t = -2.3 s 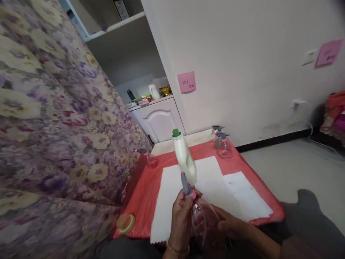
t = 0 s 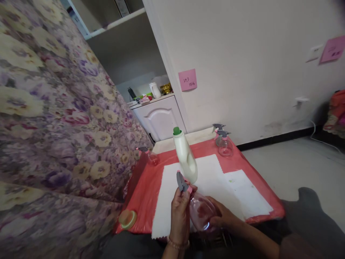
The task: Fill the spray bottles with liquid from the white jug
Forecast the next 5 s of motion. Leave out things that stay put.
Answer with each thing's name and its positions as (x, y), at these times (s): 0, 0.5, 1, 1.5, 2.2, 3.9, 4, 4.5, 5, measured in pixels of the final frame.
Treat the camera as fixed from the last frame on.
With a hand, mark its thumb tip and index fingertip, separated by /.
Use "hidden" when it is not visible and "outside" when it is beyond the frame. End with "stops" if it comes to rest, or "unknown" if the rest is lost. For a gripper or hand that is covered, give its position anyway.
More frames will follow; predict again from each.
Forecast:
clear pink spray bottle body: (203, 213) (204, 216) (205, 217) (206, 217) (203, 212) (197, 216) (195, 214) (171, 200) (174, 189)
grey and pink spray head with tube: (182, 183) (184, 183) (183, 184) (183, 184) (172, 182) (154, 200) stops
left hand: (188, 190)/(188, 183) (186, 190)/(190, 183) (185, 190)/(188, 185) (185, 190)/(189, 186) (178, 187)/(179, 180) (149, 204)/(154, 201) (148, 205)/(153, 200) (173, 210)/(173, 187) (175, 194)/(170, 181)
right hand: (212, 225)/(199, 201) (215, 221)/(199, 206) (214, 222)/(199, 206) (216, 224)/(199, 205) (207, 231)/(203, 197) (199, 230)/(197, 200) (197, 226)/(196, 197) (174, 211)/(177, 187) (184, 174)/(189, 167)

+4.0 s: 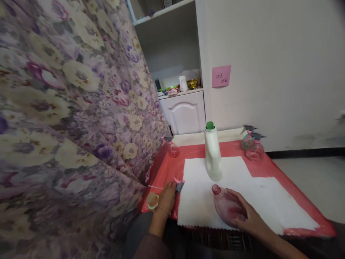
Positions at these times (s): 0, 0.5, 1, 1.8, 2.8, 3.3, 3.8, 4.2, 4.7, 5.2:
clear pink spray bottle body: (228, 206) (202, 189) (199, 180) (199, 180) (199, 185) stops
white jug with green spout: (213, 153) (213, 153) (213, 153) (227, 155) (262, 193) (258, 189) (257, 185) (256, 184) (257, 182) hidden
left hand: (175, 190)/(179, 186) (206, 198)/(202, 177) (200, 185)/(194, 171) (199, 185)/(195, 172) (199, 188)/(197, 174) stops
right hand: (232, 218)/(228, 191) (207, 199)/(206, 178) (219, 166)/(221, 161) (223, 152)/(230, 158) (241, 179)/(232, 165) (231, 177)/(222, 168) (227, 174)/(217, 165) (223, 174)/(214, 165) (223, 171)/(213, 163) unknown

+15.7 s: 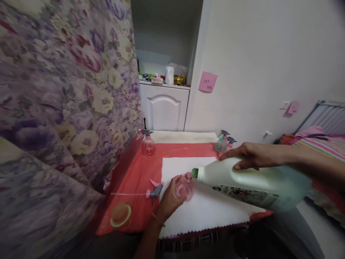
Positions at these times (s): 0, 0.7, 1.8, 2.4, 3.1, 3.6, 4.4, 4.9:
clear pink spray bottle body: (184, 187) (185, 187) (190, 188) (207, 192) (214, 190) (213, 190) (220, 189) (219, 189)
grey and pink spray head with tube: (156, 191) (156, 191) (156, 191) (156, 191) (155, 190) (159, 182) (211, 158) (211, 170)
white jug with green spout: (252, 182) (223, 158) (199, 148) stops
left hand: (185, 195)/(183, 177) (185, 192)/(183, 176) (190, 196)/(186, 178) (203, 202)/(199, 182) (150, 192)/(155, 187) (159, 188)/(162, 183) (232, 164)/(222, 156) (227, 176)/(220, 168)
right hand: (237, 170)/(219, 160) (231, 150)/(224, 136) (203, 189)/(204, 174) (209, 209)/(208, 180) (217, 206)/(212, 178) (214, 203)/(212, 177) (221, 196)/(218, 176) (220, 201)/(217, 176)

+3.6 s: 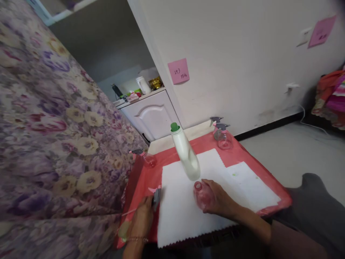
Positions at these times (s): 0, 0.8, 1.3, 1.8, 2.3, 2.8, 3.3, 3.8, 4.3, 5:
clear pink spray bottle body: (204, 196) (208, 194) (208, 194) (208, 192) (209, 193) (212, 194) (210, 199) stops
grey and pink spray head with tube: (156, 196) (164, 181) (191, 179) (194, 176) (198, 178) stops
left hand: (151, 205)/(156, 198) (177, 188)/(173, 177) (201, 186)/(196, 177) (201, 183)/(199, 174) (203, 187)/(203, 177) (206, 186)/(205, 180) (204, 188)/(203, 180) (195, 187)/(197, 176) (200, 181)/(202, 180) (201, 180)/(200, 182)
right hand: (206, 210)/(202, 181) (209, 203)/(206, 180) (211, 207)/(206, 179) (210, 207)/(206, 179) (211, 208)/(205, 179) (210, 201)/(207, 177) (204, 190)/(202, 184) (206, 188)/(202, 186) stops

